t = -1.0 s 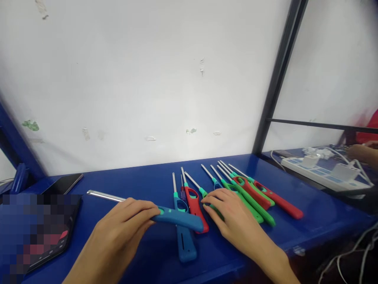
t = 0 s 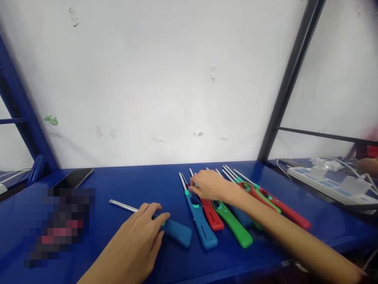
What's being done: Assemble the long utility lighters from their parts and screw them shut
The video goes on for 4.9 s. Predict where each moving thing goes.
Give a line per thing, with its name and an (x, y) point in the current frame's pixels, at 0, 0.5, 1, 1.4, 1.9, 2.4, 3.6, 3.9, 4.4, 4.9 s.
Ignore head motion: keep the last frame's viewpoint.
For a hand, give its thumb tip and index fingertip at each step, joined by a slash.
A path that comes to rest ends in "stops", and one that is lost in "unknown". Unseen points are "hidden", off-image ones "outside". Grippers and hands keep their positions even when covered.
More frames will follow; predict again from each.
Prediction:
blue utility lighter: (157, 220) (164, 220) (159, 235) (144, 238) (145, 233) (155, 223) (152, 222) (146, 228) stops
small red-handled screwdriver: (190, 188) (192, 165) (193, 190) (204, 182) (194, 184) (195, 183) (202, 189) (195, 187) (189, 187) (186, 188)
blue utility lighter: (196, 211) (196, 211) (196, 211) (201, 205) (214, 210) stops
red utility lighter: (207, 206) (207, 206) (207, 206) (211, 199) (229, 210) stops
left hand: (157, 226)/(170, 217) (154, 236)/(179, 216) (163, 244)/(177, 226) (155, 235)/(172, 218) (149, 226)/(167, 216) (176, 222)/(179, 204) (172, 218)/(176, 206) (169, 217)/(172, 212) stops
right hand: (192, 193)/(192, 185) (195, 165)/(197, 161) (189, 178)/(191, 185) (201, 175)/(209, 186) (178, 184)/(187, 189) (184, 179)/(188, 185) (189, 181)/(190, 178) (191, 168)/(189, 168) (187, 176)/(185, 176) (185, 180)/(182, 180)

